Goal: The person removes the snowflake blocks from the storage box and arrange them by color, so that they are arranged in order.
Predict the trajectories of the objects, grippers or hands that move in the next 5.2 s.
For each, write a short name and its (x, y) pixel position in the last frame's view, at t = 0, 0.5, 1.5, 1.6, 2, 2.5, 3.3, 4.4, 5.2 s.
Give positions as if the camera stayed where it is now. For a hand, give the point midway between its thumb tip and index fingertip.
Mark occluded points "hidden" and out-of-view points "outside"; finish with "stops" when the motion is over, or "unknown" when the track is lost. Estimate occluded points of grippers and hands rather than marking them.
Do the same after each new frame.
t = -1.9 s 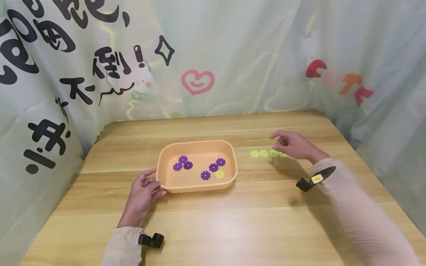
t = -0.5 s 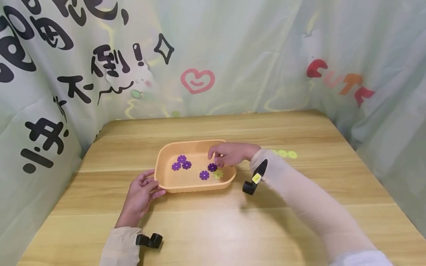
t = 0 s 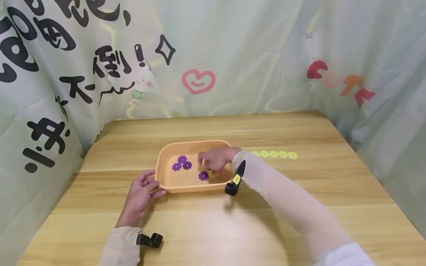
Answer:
yellow snowflake block: (212, 174) (202, 167) (198, 165) (198, 165) (198, 166) (199, 164) (205, 149) (244, 139) (269, 142)
right hand: (206, 167) (199, 160) (202, 165) (202, 165) (203, 167) (202, 163) (207, 148) (248, 138) (273, 143)

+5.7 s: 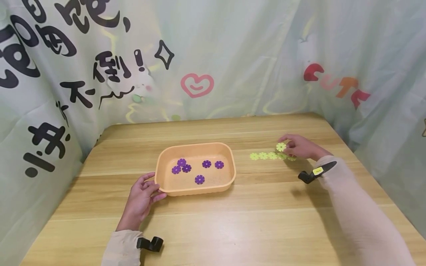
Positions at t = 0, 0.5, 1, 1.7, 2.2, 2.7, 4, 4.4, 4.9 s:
yellow snowflake block: (281, 147) (293, 150) (301, 154) stops
right hand: (285, 147) (298, 151) (304, 155) (305, 158) (298, 153) (276, 147) (221, 148) (212, 156) (204, 160)

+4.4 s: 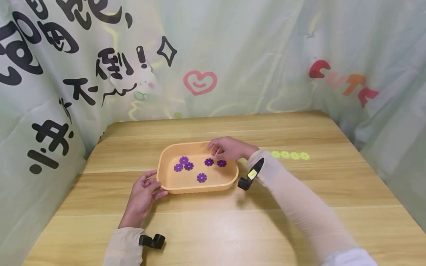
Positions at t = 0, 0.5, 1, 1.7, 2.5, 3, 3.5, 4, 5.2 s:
purple snowflake block: (209, 162) (203, 164) (198, 167) (198, 167) (201, 167) (205, 159) (212, 151) (224, 147) (251, 156)
right hand: (214, 155) (207, 158) (206, 160) (202, 168) (206, 168) (205, 162) (213, 153) (226, 148) (254, 158)

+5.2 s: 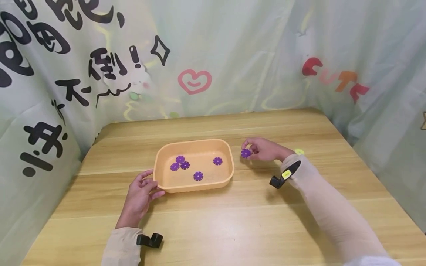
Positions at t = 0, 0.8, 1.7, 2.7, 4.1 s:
purple snowflake block: (246, 154) (254, 159) stops
right hand: (249, 156) (258, 161) (259, 165) (253, 157) (218, 152)

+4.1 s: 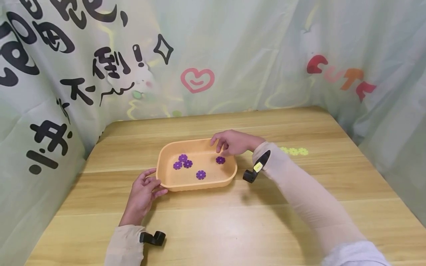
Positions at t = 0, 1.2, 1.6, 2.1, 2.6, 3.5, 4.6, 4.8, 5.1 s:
right hand: (220, 151) (198, 158) (194, 164) (193, 164) (194, 166) (197, 169) stops

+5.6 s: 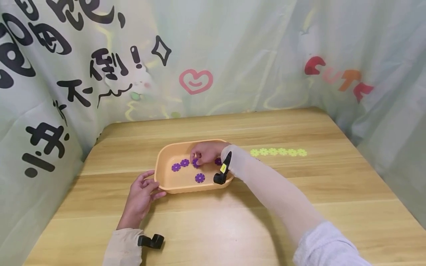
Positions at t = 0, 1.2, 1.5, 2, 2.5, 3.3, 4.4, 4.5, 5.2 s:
purple snowflake block: (196, 163) (217, 146) (226, 145) (241, 150) (253, 152) (265, 157) (266, 161) stops
right hand: (198, 164) (217, 147) (227, 147) (244, 151) (256, 153) (268, 159) (269, 163) stops

